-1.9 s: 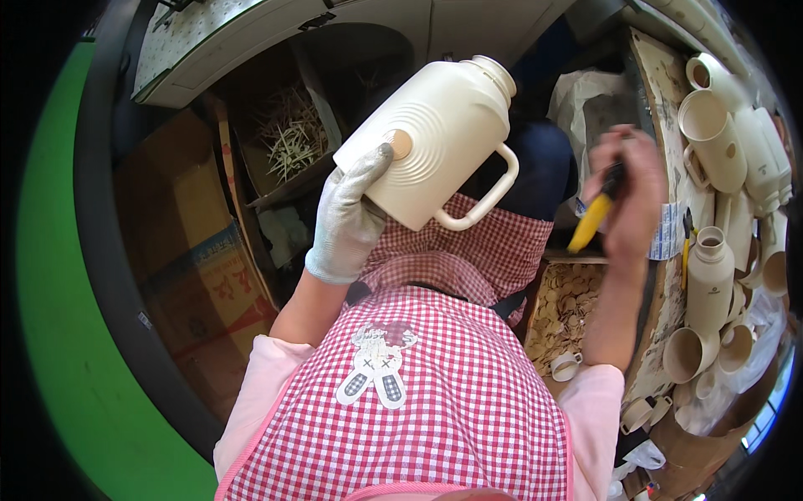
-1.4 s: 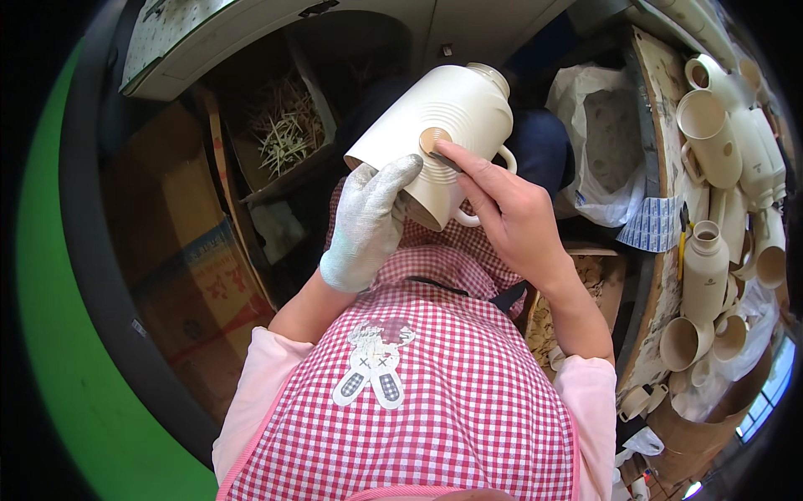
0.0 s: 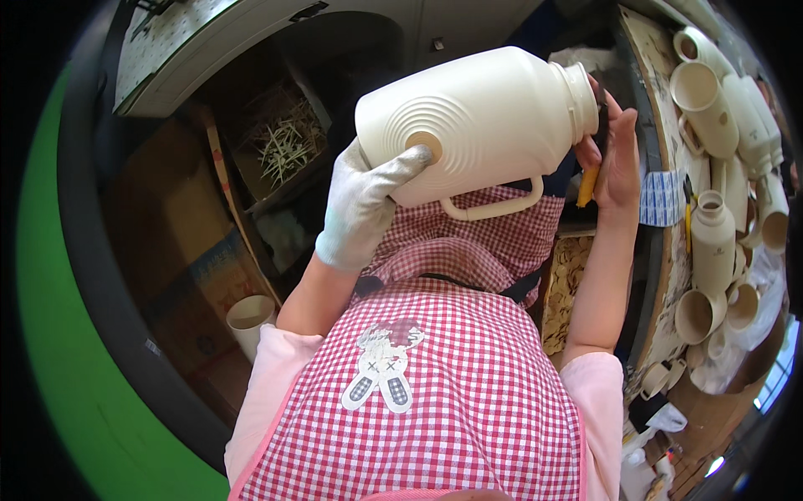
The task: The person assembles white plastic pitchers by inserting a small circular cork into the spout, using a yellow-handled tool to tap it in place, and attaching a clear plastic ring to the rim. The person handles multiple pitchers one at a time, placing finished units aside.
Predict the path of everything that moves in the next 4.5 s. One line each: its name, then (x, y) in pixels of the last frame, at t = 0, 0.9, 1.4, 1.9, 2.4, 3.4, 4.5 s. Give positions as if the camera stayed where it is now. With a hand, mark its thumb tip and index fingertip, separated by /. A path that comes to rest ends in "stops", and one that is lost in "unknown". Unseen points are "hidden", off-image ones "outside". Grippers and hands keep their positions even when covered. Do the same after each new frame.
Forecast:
cream plastic pitcher: (474, 128) (181, 84) hidden hidden hidden hidden hidden
cream plastic pitcher: (253, 326) (253, 326) (253, 326) (253, 326) (271, 331) (436, 214) (363, 196)
yellow and black handled knife: (593, 157) (652, 122) (670, 112) (670, 112) (670, 112) (670, 112) (432, 172)
cream plastic sprue stick: hidden hidden hidden hidden hidden (421, 138) (368, 210)
left hand: (428, 147)/(419, 116) (177, 160)/(157, 134) unknown
right hand: (624, 104)/(578, 81) (654, 57)/(652, 43) (625, 69)/(624, 57) (534, 100)/(530, 91) (519, 114)/(515, 106) (465, 186)/(432, 129) (439, 188)/(457, 162)

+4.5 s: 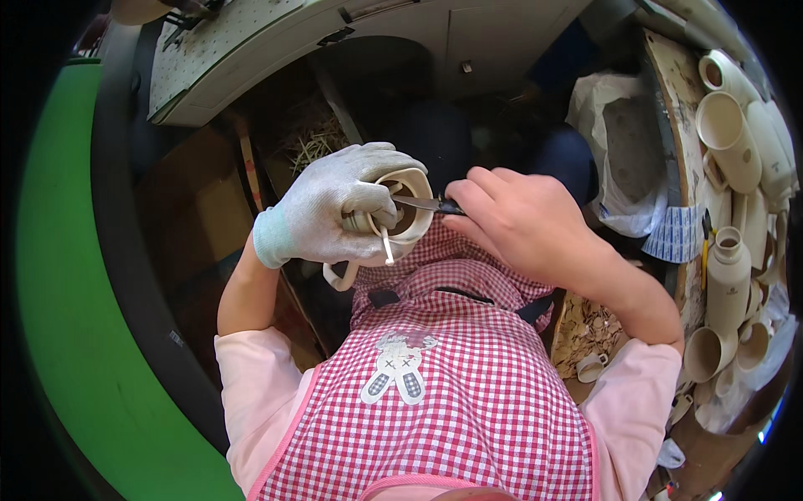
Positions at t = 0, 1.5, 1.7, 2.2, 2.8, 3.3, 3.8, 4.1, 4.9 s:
cream plastic pitcher: (138, 9) (138, 9) (138, 9) (138, 9) (138, 9) (138, 9) (138, 9) outside hidden
cream plastic pitcher: (383, 223) (255, 146) (296, 152) (376, 158) (406, 201) (381, 201) (367, 172) (377, 160) (433, 159)
yellow and black handled knife: (445, 207) (700, 170) (701, 187) stops
left hand: (394, 260)/(388, 221) (187, 180)/(157, 179) (189, 194)/(155, 184) (418, 214)/(309, 87) (456, 265)/(437, 172) (453, 263)/(446, 161) (332, 193)/(364, 157) (364, 203)/(366, 168) (367, 181)/(388, 153)
right hand: (450, 223)/(469, 198) (698, 165)/(708, 155) (620, 155)/(621, 151) (612, 137)/(611, 130) (449, 254)/(421, 231) (472, 269)/(464, 242) (462, 32)/(473, 37) outside unknown

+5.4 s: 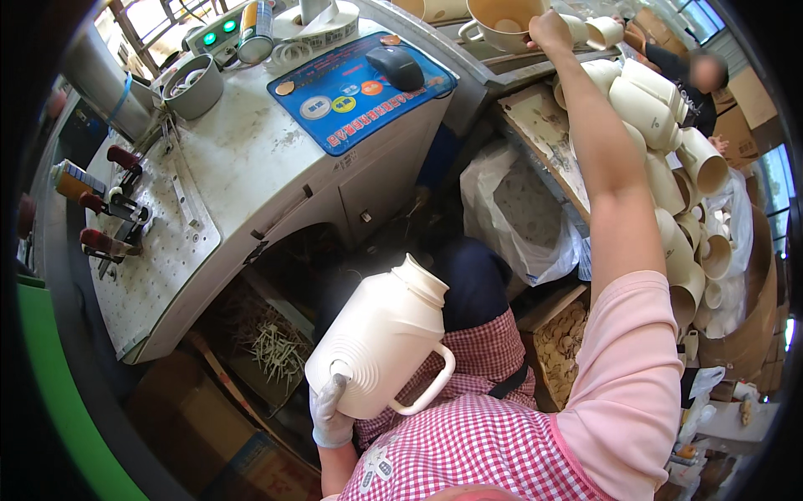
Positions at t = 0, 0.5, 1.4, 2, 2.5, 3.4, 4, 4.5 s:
cream plastic pitcher: (504, 19) (471, 35) (495, 45) (523, 60) hidden hidden hidden hidden
cream plastic pitcher: (379, 341) (380, 332) (385, 320) (395, 321) (402, 312) (409, 319) (404, 322) (413, 315)
yellow and black handled knife: (599, 199) (599, 199) (599, 199) (599, 199) (599, 199) (599, 199) (599, 199) (589, 182)
round cork disc: hidden hidden hidden hidden (463, 314) (431, 352) (417, 348) (407, 339)
left hand: (339, 377)/(336, 342) (335, 374)/(332, 340) (387, 380)/(368, 359) (387, 365)/(381, 341) (388, 352)/(394, 325) (419, 365)/(411, 342) (414, 357)/(398, 336) (408, 341)/(392, 319)
right hand: (537, 21)/(534, 30) (497, 31)/(501, 33) (565, 329)/(566, 333) (556, 327)/(560, 323) (479, 314)/(470, 303) (436, 349)/(446, 348) (431, 354)/(452, 327) (582, 193)/(585, 188)

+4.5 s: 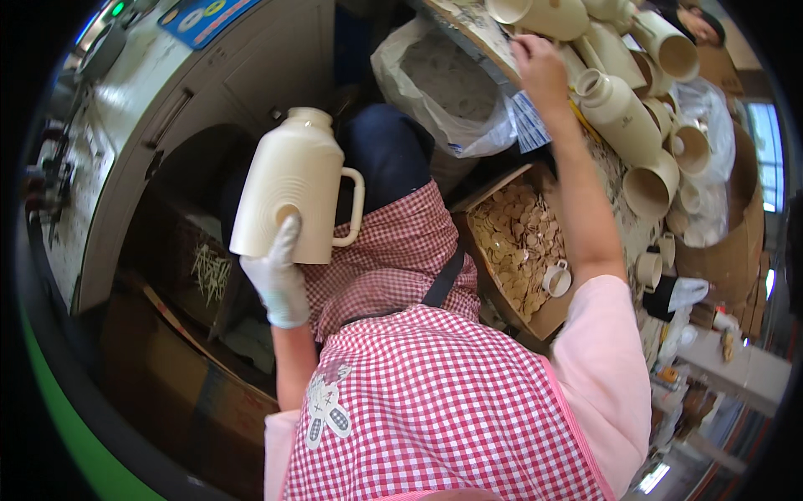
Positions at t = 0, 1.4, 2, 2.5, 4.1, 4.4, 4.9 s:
cream plastic pitcher: (291, 188) (294, 216) (284, 224) (284, 203) hidden hidden hidden
yellow and black handled knife: (517, 44) (398, 135) (312, 234) hidden (323, 119) (368, 137) (369, 141)
round cork disc: (287, 215) (287, 243) (289, 223) (304, 197) hidden hidden hidden
left hand: (284, 215)/(272, 197) (272, 263)/(270, 227) (280, 255)/(277, 226) (303, 215)/(308, 204) unknown
right hand: (503, 49)/(508, 46) (385, 94)/(367, 99) (340, 236)/(307, 222) (368, 221)/(312, 200) (306, 84)/(297, 93) (348, 106)/(340, 111) (366, 109)/(350, 115)

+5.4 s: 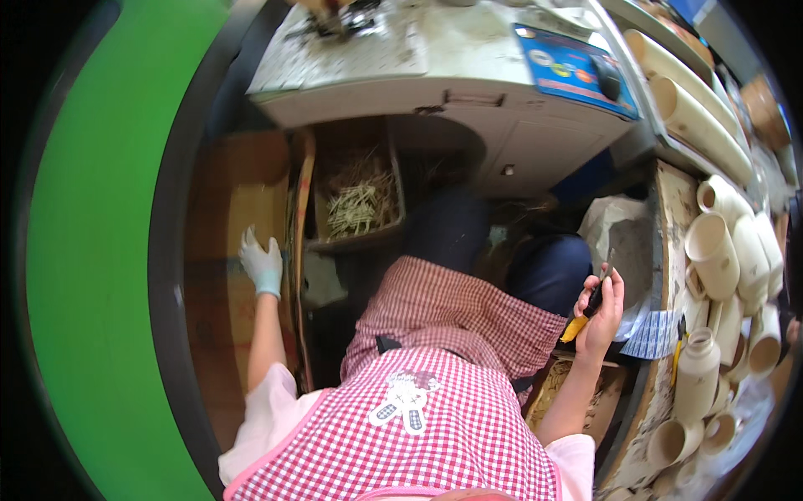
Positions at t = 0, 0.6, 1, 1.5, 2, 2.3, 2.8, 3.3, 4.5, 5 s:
cream plastic pitcher: hidden (194, 239) (200, 232) (287, 233) (481, 291) (478, 289) (433, 306) (418, 307) (413, 288) (315, 176)
yellow and black handled knife: (590, 307) (560, 299) (544, 299) (480, 268) (553, 300) (553, 315) (497, 301) hidden (485, 367) (686, 273)
cream plastic sprue stick: hidden hidden hidden (346, 165) (564, 252) (472, 272) (396, 300) (491, 345) (436, 365) hidden
left hand: (269, 237)/(248, 223) (229, 293)/(196, 280) (207, 238)/(185, 241) (248, 259)/(245, 245) (444, 262)/(453, 208) (477, 291)/(486, 263) (394, 329)/(416, 304) (471, 348)/(480, 330) (430, 346)/(424, 340) (284, 164)/(254, 144)
right hand: (611, 278)/(607, 265) (577, 270)/(570, 256) (557, 276)/(552, 265) (494, 245)/(479, 242) (532, 276)/(546, 248) (564, 303)/(553, 292) (499, 313)/(501, 295) (490, 332)/(493, 331) (441, 339)/(453, 374) (680, 275)/(686, 276)

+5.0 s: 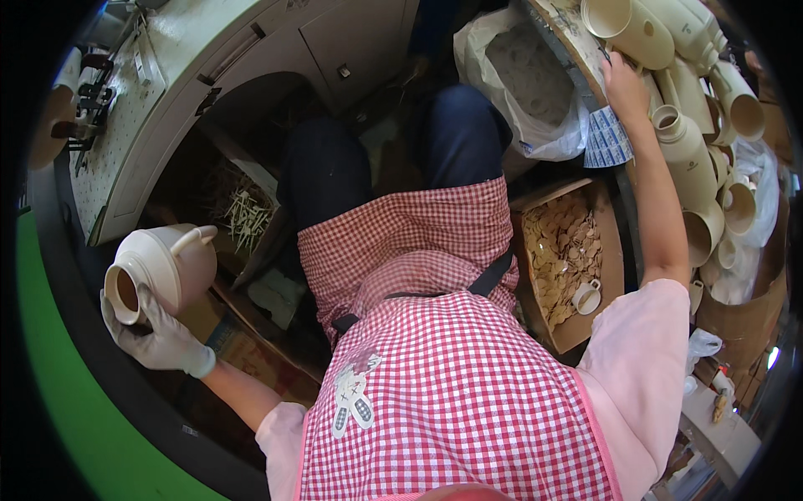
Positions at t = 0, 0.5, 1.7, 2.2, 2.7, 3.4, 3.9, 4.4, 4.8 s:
cream plastic pitcher: (163, 269) (221, 245) (278, 229) (253, 224) (311, 180) (299, 209) (305, 181) (307, 170) (312, 174)
yellow and black handled knife: (606, 55) (615, 80) (615, 80) (615, 80) (615, 80) hidden hidden hidden hidden
left hand: (137, 289)/(110, 300) (174, 280)/(171, 279) (351, 261)/(242, 201) (334, 239)/(264, 176) (264, 238)/(283, 196) (262, 269)/(271, 220) (252, 238)/(268, 195) (251, 228)/(263, 193) (255, 232)/(264, 202)
right hand: (601, 60)/(608, 58) (521, 91)/(527, 90) (332, 255)/(299, 244) (330, 217)/(332, 195) (317, 4)/(339, 27) unknown

